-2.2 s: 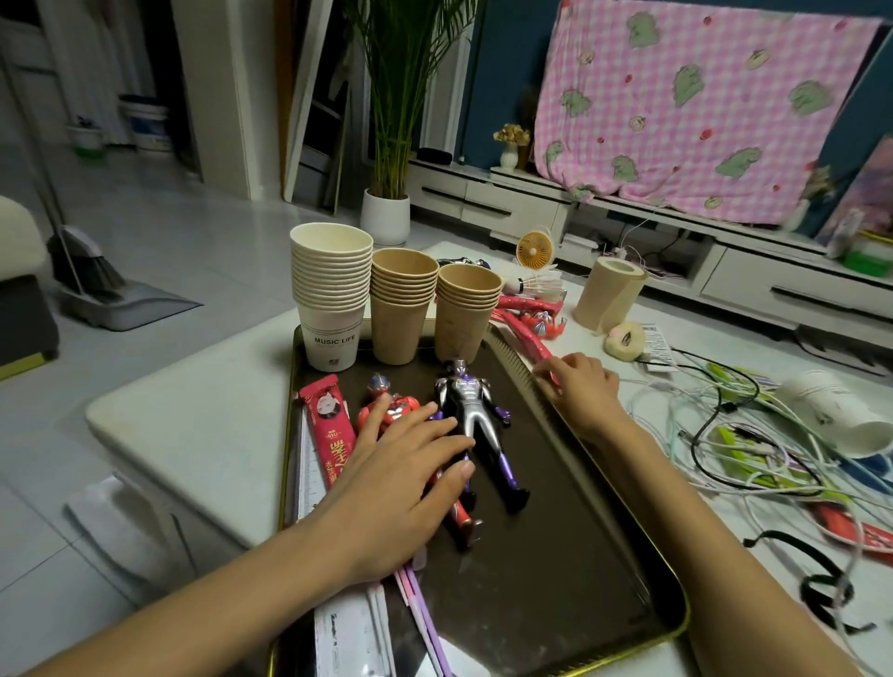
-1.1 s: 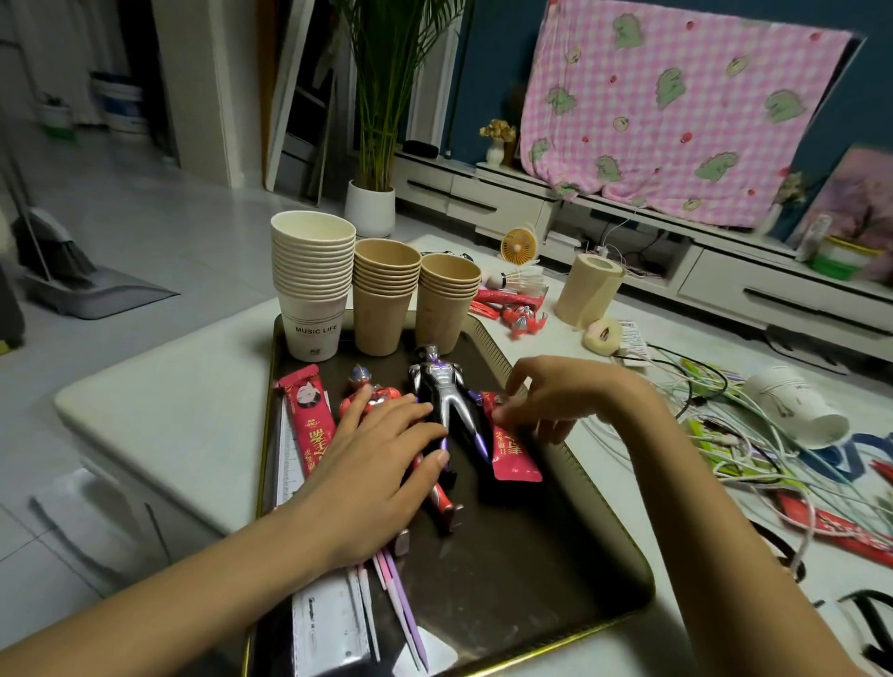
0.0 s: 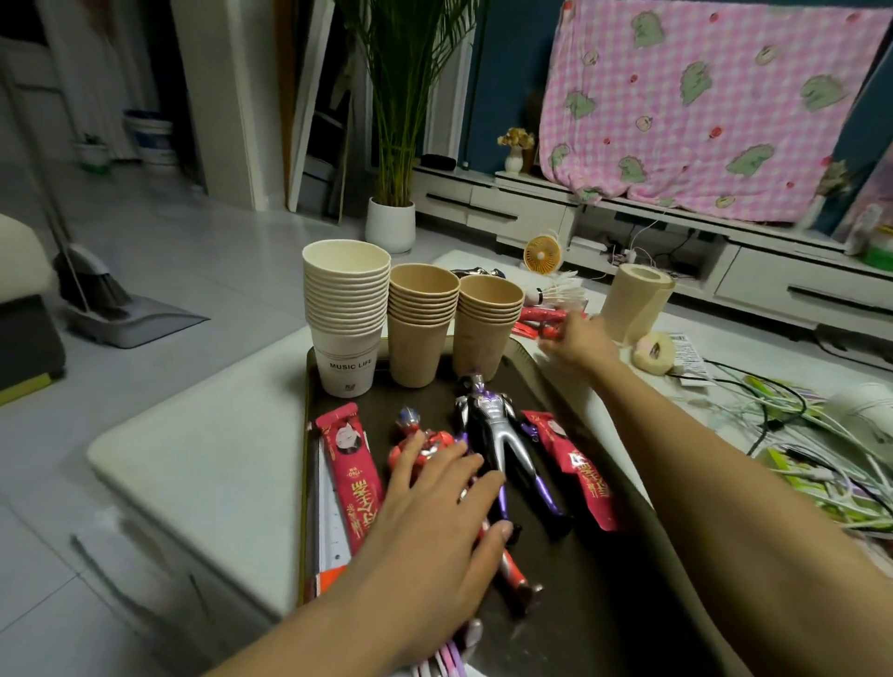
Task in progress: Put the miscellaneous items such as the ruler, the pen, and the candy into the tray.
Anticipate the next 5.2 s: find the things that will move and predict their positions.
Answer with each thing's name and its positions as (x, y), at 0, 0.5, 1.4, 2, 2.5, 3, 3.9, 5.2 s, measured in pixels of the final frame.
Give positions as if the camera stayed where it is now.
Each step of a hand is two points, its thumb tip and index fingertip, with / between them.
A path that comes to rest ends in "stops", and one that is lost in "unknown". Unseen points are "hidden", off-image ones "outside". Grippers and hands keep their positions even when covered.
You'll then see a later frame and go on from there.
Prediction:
red and silver action figure: (550, 327) (656, 350) (453, 419) (484, 472) (374, 373) stops
pinkish-red stick sachet: (539, 314) (539, 314) (539, 314) (539, 314) (539, 314) (539, 314) (527, 323) (477, 404)
dark tray with gold rim: (495, 530) (495, 530) (495, 530) (495, 530) (495, 530) (458, 505) (377, 435) (377, 435)
left hand: (516, 509)/(521, 443) (492, 476)/(504, 416) (437, 411)/(446, 476) (441, 447)/(471, 464) (432, 459)/(455, 442) (414, 439)/(432, 416) (430, 430)/(431, 380) (432, 435)/(428, 381)
right hand: (541, 338)/(562, 324) (716, 318)/(711, 306) (474, 368)/(462, 362) (492, 387)/(479, 368) (584, 440)/(593, 447) (552, 405)/(543, 411) (540, 338)/(539, 337) (490, 362)/(469, 337)

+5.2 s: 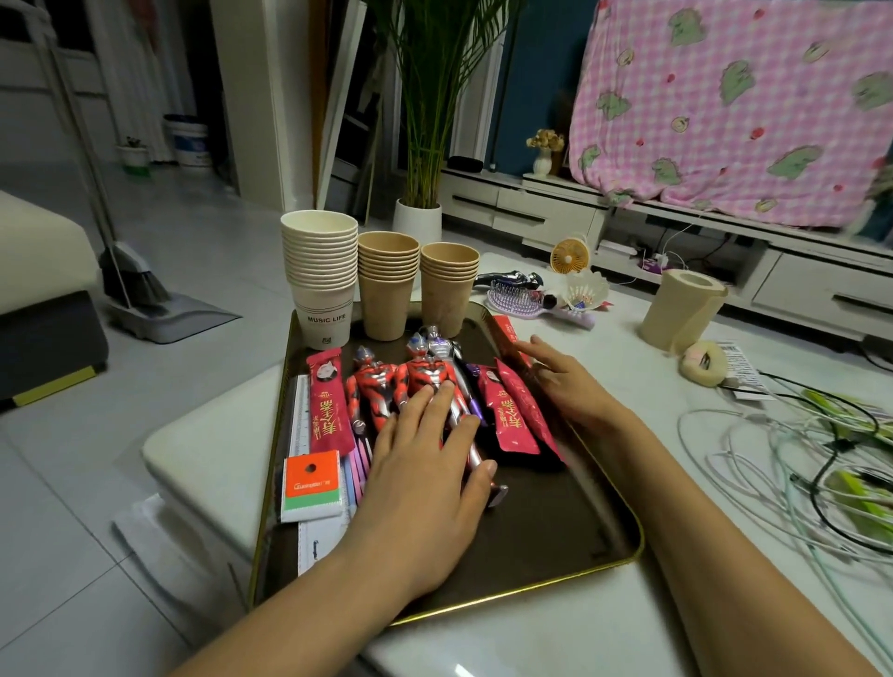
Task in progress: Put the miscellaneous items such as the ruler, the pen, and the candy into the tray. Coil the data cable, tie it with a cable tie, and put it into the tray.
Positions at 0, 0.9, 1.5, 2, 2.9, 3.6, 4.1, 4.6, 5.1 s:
bright red sachet with white lettering: (509, 336) (523, 346) (564, 337) (505, 388) (495, 374) (491, 370) (500, 382) stops
squashed roll of masking tape: (703, 364) (703, 364) (703, 364) (703, 364) (703, 364) (703, 364) (709, 361) (667, 379) (521, 465)
left hand: (489, 445)/(481, 388) (487, 446)/(482, 388) (488, 444)/(483, 387) (488, 447)/(481, 387) (484, 446)/(473, 386) (480, 442)/(469, 384) (533, 491)/(531, 486) (519, 476)/(514, 480) (441, 429)/(458, 417)
right hand: (536, 368)/(513, 342) (542, 360)/(557, 353) (567, 341)/(551, 344) (495, 360)/(504, 353) (479, 451)/(470, 387) (493, 392)/(495, 347) (683, 390)/(693, 372) (671, 369)/(673, 375) (510, 493)/(493, 467)

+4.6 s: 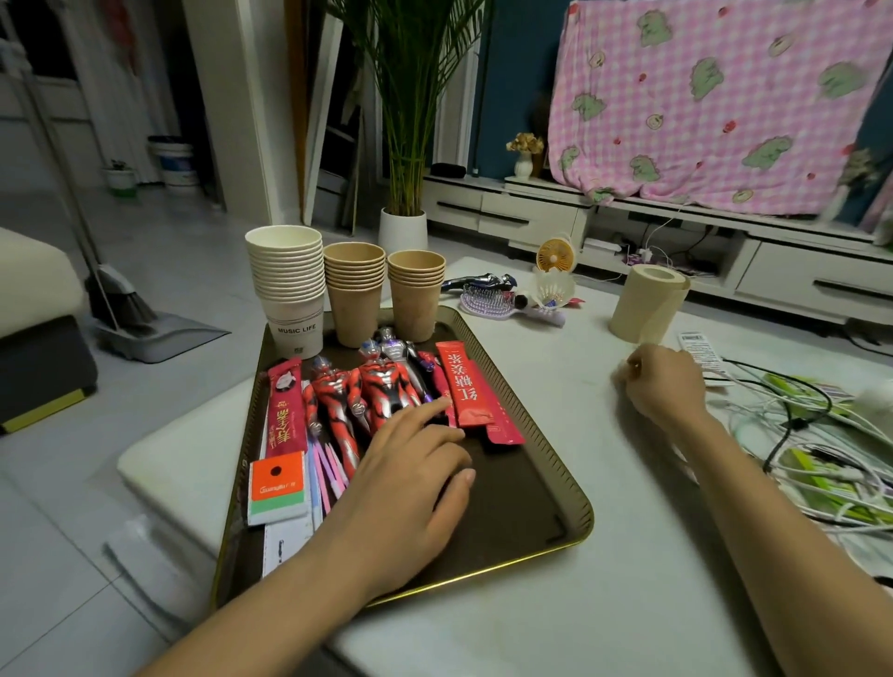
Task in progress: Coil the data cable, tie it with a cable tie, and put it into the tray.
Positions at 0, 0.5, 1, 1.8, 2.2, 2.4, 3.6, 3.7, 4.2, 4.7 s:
squashed roll of masking tape: (631, 371) (458, 455) (724, 574) stops
dark tray with gold rim: (391, 440) (391, 440) (391, 440) (403, 454) (525, 486) stops
black USB data cable: (788, 426) (788, 426) (788, 426) (788, 426) (788, 426) (788, 426) (779, 423) (779, 422) (868, 509) outside
left hand: (471, 469)/(472, 474) (397, 429)/(415, 417) (418, 447)/(428, 445) (477, 462)/(470, 433) (648, 553)/(617, 522) (666, 574)/(637, 550) (684, 566)/(684, 516) (683, 562)/(683, 514) (683, 415)/(722, 469) (761, 515)/(825, 541)
right hand: (634, 361)/(637, 367) (464, 486)/(449, 463) (527, 438)/(528, 415) (548, 449)/(530, 430) (671, 479)/(665, 470) (761, 450)/(757, 461) (737, 454)/(735, 472) (740, 434)/(737, 426) outside/(841, 491) outside

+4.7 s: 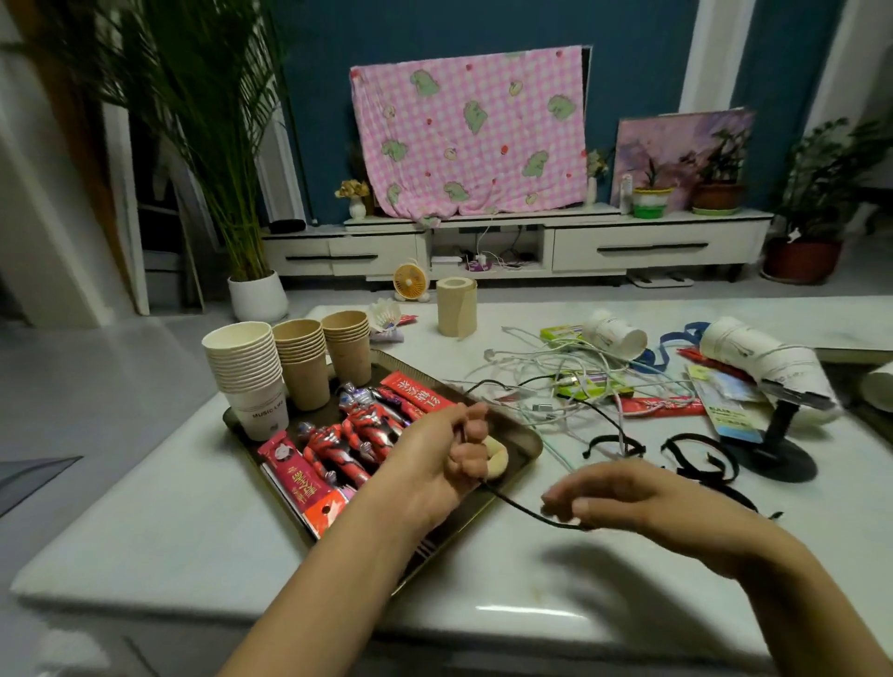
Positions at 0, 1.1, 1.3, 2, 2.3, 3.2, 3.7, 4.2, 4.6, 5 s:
black USB data cable: (537, 514) (537, 512) (543, 497) (533, 470) (454, 500) (530, 489) (438, 419) (502, 456) (478, 454) (461, 458)
left hand: (475, 410)/(492, 409) (394, 383)/(405, 389) (376, 355)/(375, 359) (445, 397)/(459, 412) (361, 359)/(350, 357) (427, 416)/(448, 421) (381, 357)/(385, 362) (453, 400)/(462, 414) (415, 361)/(403, 387) (393, 348)/(403, 357)
right hand: (561, 502)/(540, 501) (551, 527)/(549, 571) (589, 499)/(596, 530) (428, 474)/(424, 474) (489, 522)/(488, 552) (419, 484)/(408, 427) (513, 453)/(514, 459) (609, 354)/(592, 343) (532, 404)/(493, 417) (548, 441)/(504, 407)

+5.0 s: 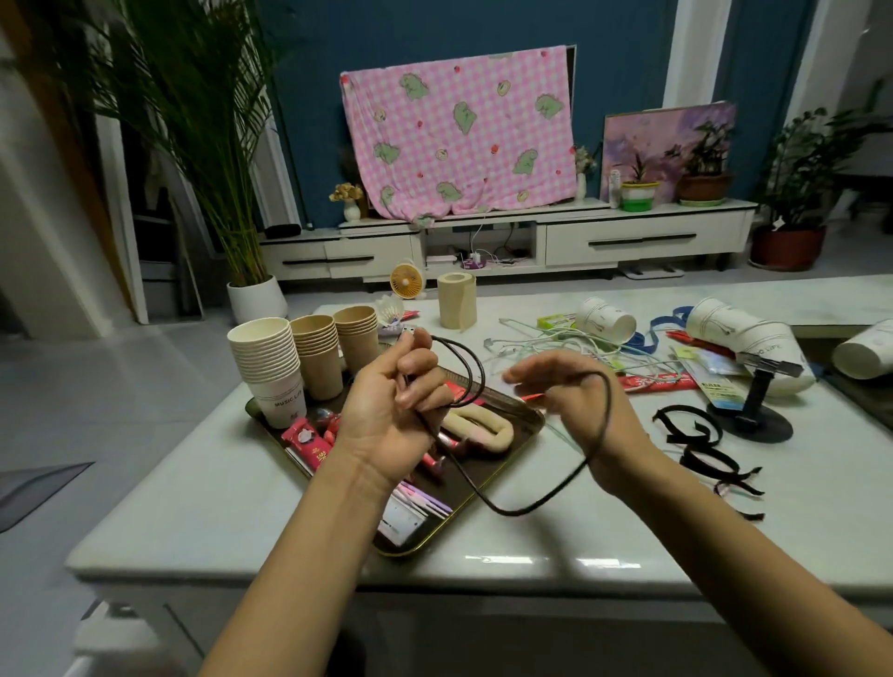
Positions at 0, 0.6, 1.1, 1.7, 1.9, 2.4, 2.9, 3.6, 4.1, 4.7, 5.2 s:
black USB data cable: (477, 419) (438, 386) (465, 432) (448, 413) (465, 431) (503, 442) (482, 465) (530, 452) (528, 478) (537, 500) (552, 499)
left hand: (413, 329)/(423, 334) (394, 325)/(405, 339) (464, 370)/(503, 408) (418, 347)/(409, 373) (454, 363)/(433, 393) (487, 376)/(456, 413) (510, 406)/(494, 443) (512, 404)/(512, 368) (501, 417)/(525, 447) (532, 431)/(551, 453) (567, 449)/(592, 452)
right hand: (550, 406)/(511, 378) (433, 436)/(427, 464) (475, 366)/(473, 389) (452, 480)/(447, 510) (489, 461)/(498, 467) (485, 421)/(451, 412) (516, 426)/(484, 442) (530, 414)/(502, 433) (540, 418)/(534, 423) (541, 428)/(539, 425) (584, 421)/(572, 458)

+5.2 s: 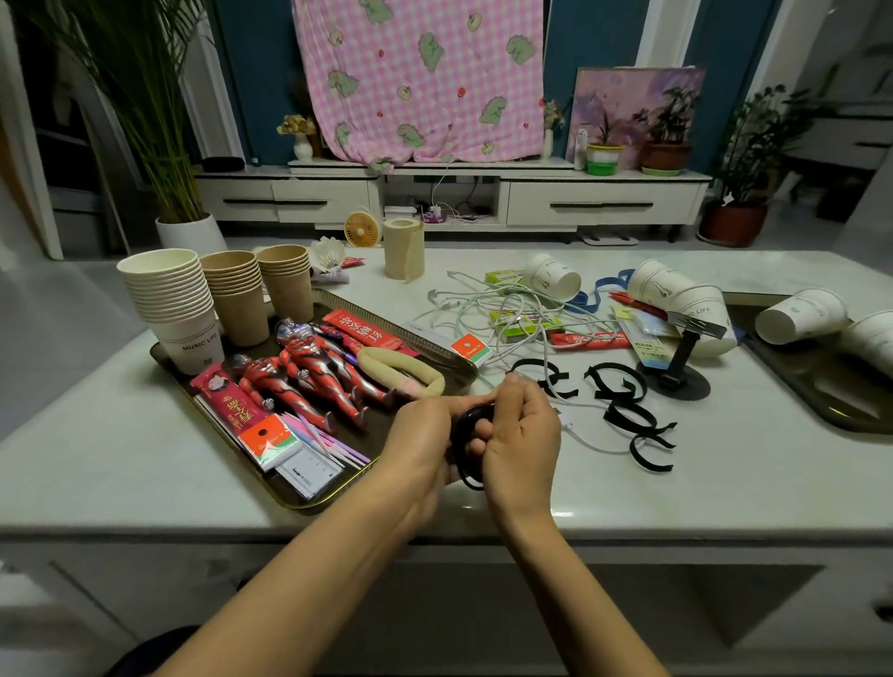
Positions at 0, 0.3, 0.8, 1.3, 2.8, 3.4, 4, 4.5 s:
black USB data cable: (469, 449) (488, 443) (518, 432) (523, 427) (488, 506) (494, 522) (516, 529) (539, 544)
black velcro cable tie: (645, 452) (645, 452) (645, 452) (649, 451) (498, 478) (506, 487) (540, 501) (569, 489)
left hand: (488, 400)/(513, 402) (490, 380)/(519, 425) (507, 379)/(530, 419) (502, 378)/(518, 412) (487, 444)/(483, 482) (489, 425)/(499, 461) (534, 447)/(527, 458) (549, 467)/(550, 476)
right hand: (508, 371)/(492, 408) (508, 376)/(498, 417) (530, 369)/(523, 402) (611, 438)/(634, 443) (471, 496)/(478, 436) (480, 489)/(492, 481) (512, 510)/(499, 494) (530, 493)/(534, 489)

